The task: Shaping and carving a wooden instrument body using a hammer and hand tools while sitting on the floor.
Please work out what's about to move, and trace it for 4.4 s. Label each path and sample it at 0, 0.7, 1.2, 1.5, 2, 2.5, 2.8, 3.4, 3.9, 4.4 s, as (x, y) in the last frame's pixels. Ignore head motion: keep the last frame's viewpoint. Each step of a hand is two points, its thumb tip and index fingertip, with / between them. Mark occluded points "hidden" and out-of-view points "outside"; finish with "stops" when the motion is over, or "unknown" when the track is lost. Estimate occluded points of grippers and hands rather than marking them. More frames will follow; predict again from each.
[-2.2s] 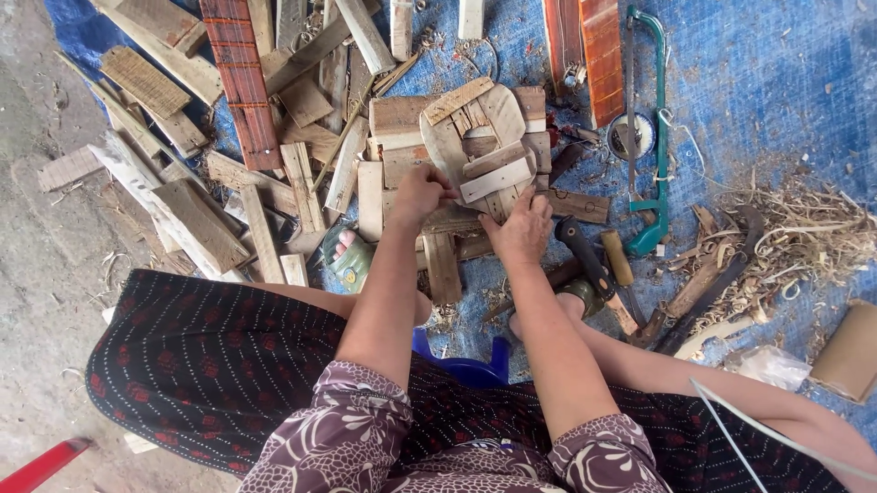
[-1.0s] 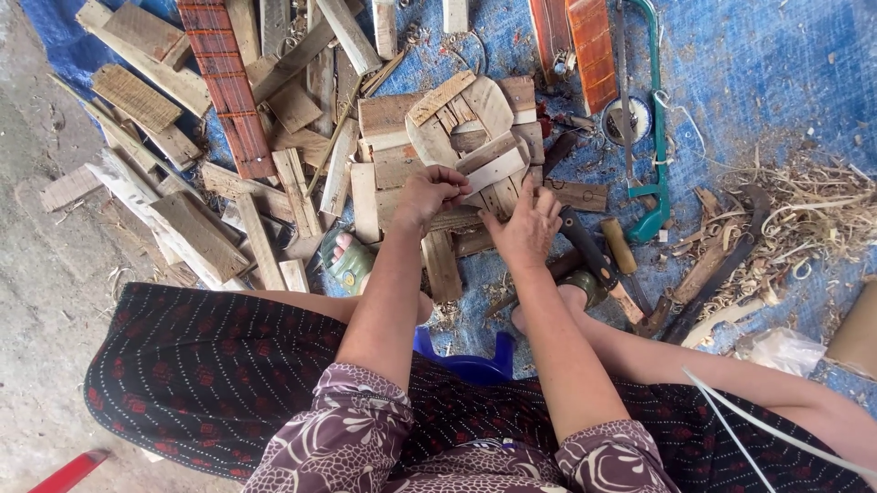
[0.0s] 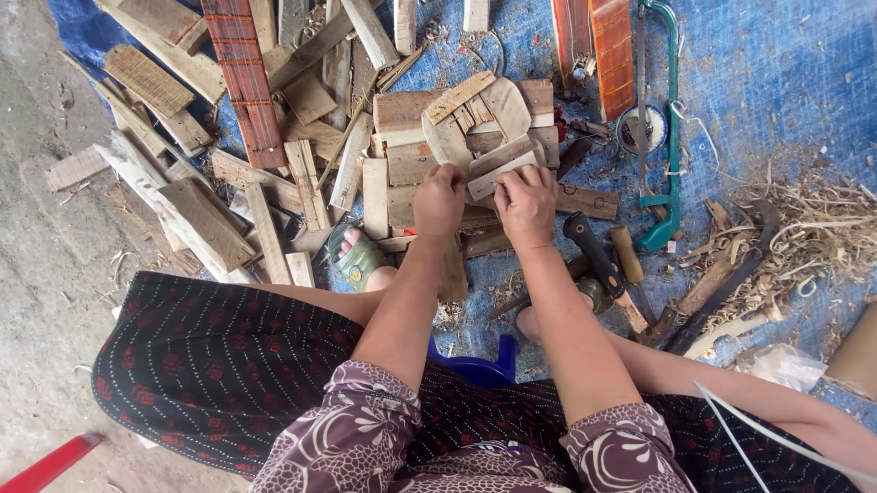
claw hammer with black grip: (611, 278) (611, 278) (611, 278) (611, 278) (623, 291) (658, 307) (594, 318) (530, 285) stops
left hand: (461, 185)/(459, 181) (480, 198)/(471, 187) (484, 194)/(482, 191) stops
right hand: (497, 183)/(500, 186) (494, 185)/(495, 186) (488, 188)/(490, 190) (506, 193)/(511, 187) (622, 253)/(620, 268) (650, 348)/(653, 313) (576, 384)/(567, 310) (522, 281)/(533, 270) (521, 281)/(534, 273) (527, 275)/(538, 268)

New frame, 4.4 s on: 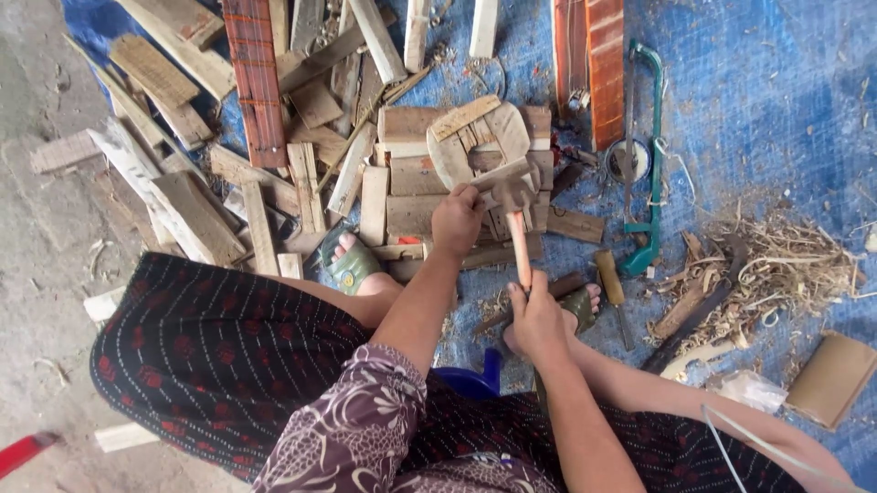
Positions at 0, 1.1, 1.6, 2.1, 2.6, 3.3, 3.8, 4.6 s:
claw hammer with black grip: (526, 283) (547, 279) (554, 311) (573, 299) stops
left hand: (481, 203)/(476, 202) (473, 210)/(469, 194) (474, 213)/(467, 196) (449, 200)/(445, 188) (455, 200)/(459, 176) (461, 231)/(465, 187) (466, 230)/(474, 173) (510, 217)/(498, 216)
right hand: (516, 283)/(527, 277) (540, 276)/(559, 263) (540, 316)/(566, 292) (482, 227)/(541, 190) (498, 229)/(541, 177) (509, 229)/(523, 171) (511, 230)/(525, 173) (491, 229)/(530, 201)

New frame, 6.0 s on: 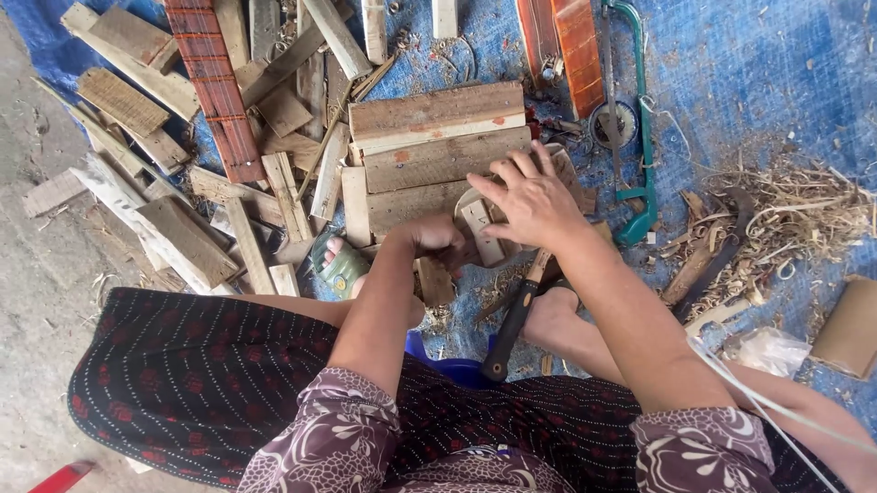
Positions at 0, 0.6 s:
left hand: (461, 253)/(459, 261) (452, 163)/(460, 162)
right hand: (485, 234)/(470, 176) (490, 195)/(501, 139)

